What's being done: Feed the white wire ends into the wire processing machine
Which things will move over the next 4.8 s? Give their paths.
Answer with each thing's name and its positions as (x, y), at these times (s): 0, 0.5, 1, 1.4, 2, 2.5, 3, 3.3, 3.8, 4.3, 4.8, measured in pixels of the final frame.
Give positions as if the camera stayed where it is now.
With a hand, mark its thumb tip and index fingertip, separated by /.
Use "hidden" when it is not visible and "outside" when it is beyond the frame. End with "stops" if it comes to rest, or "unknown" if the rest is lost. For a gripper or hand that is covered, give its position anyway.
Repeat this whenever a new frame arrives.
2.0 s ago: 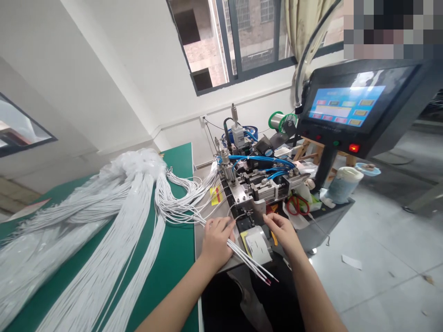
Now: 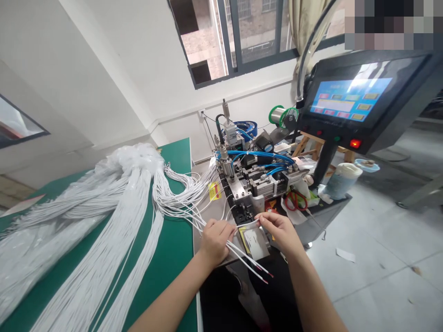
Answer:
white wire: (246, 224) (245, 217) (245, 216) (236, 210) hidden hidden hidden hidden hidden hidden hidden
white wire: hidden hidden hidden hidden (244, 238) (248, 222) (246, 217) (245, 216) (245, 217) (233, 208) hidden
left hand: (233, 230)/(236, 230) (231, 230)/(240, 220) (229, 229)/(239, 220) (230, 227)/(236, 217) (231, 231)/(241, 224) (228, 233)/(241, 225) (229, 229)/(241, 221) (228, 229)/(239, 220) (229, 228)/(238, 222) (229, 226)/(235, 214) (232, 228)/(238, 219)
right hand: (259, 217)/(255, 220) (256, 212)/(256, 217) (253, 212)/(257, 218) (263, 216)/(265, 224) (261, 236)/(261, 242) (257, 214)/(257, 220) (256, 211)/(256, 217) (253, 212)/(257, 218) (254, 212)/(258, 220) (265, 224)/(266, 232) (255, 247)/(249, 242)

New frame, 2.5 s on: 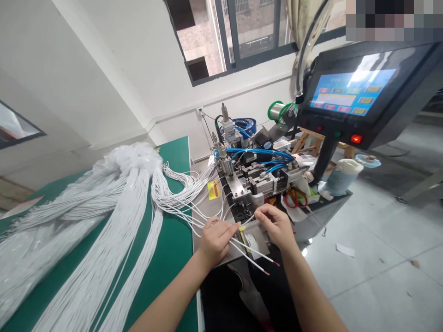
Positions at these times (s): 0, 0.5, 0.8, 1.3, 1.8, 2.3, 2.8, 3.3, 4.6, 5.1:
bunch of white wires with stripped red tips: (244, 250) (242, 248) (242, 246) (241, 246) (239, 249) (239, 256) (241, 261) (242, 259) (241, 250) (238, 255)
white wire: (247, 220) (245, 216) (244, 214) (244, 215) (232, 206) hidden hidden hidden hidden hidden
white wire: hidden hidden hidden hidden hidden (241, 238) (251, 223) (248, 218) (242, 216) (232, 206)
left hand: (228, 232)/(241, 224) (229, 228)/(240, 220) (228, 228)/(239, 218) (228, 227)/(238, 220) (229, 225)/(235, 213) (232, 227)/(237, 218) (238, 237)/(243, 228) (232, 229)/(241, 222) (228, 226)/(235, 221) (226, 224)/(233, 212)
right hand: (257, 213)/(257, 218) (255, 210)/(256, 216) (253, 210)/(256, 216) (254, 210)/(258, 218) (264, 222)/(266, 230) (255, 246)/(249, 241) (265, 214)/(263, 213) (260, 212)/(259, 213) (254, 209)/(259, 218) (255, 250)/(246, 240)

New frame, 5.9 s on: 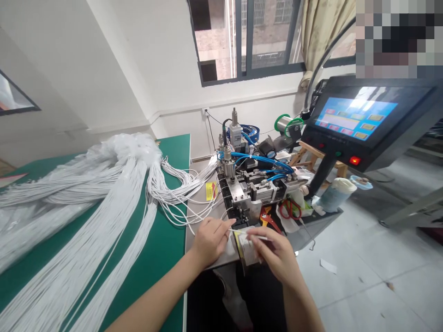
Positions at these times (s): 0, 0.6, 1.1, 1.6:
bunch of white wires with stripped red tips: (244, 234) (245, 227) (243, 221) (238, 220)
left hand: (226, 231)/(235, 222) (228, 233)/(232, 232) (224, 232)/(235, 226) (222, 230)/(232, 223)
right hand: (252, 239)/(246, 236) (262, 222)/(256, 222) (255, 219)/(254, 220) (249, 214)/(251, 221)

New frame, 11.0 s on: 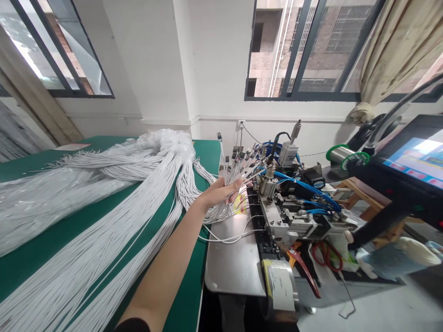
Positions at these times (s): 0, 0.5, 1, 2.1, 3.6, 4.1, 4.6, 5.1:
bundle of white cables with metal connectors: (220, 191) (228, 196) (231, 202) (232, 204) (233, 202) (235, 204) stops
left hand: (245, 181)/(241, 198) (251, 195)/(238, 206) (250, 199)/(242, 207) (249, 209)/(246, 219) (244, 194)/(232, 215) (252, 206)/(232, 216) (251, 206)/(231, 219) (254, 210)/(233, 220)

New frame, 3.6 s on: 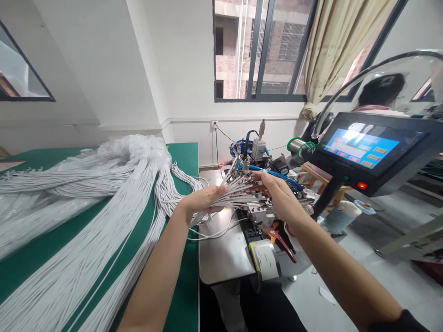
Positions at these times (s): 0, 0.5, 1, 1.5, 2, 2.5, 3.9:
bundle of white cables with metal connectors: (218, 196) (220, 198) (220, 199) (220, 201) (220, 201) (220, 203) (225, 204)
left hand: (226, 188)/(218, 208) (235, 196)/(218, 209) (234, 197)/(218, 212) (237, 199)/(220, 213) (236, 197)/(218, 214) (238, 200)/(222, 216) (240, 203)/(229, 212)
right hand: (263, 171)/(245, 174) (259, 177)/(243, 175) (250, 183)/(245, 194) (254, 184)/(253, 161) (252, 186)/(245, 169) (243, 190)/(243, 187) (256, 194)/(251, 190)

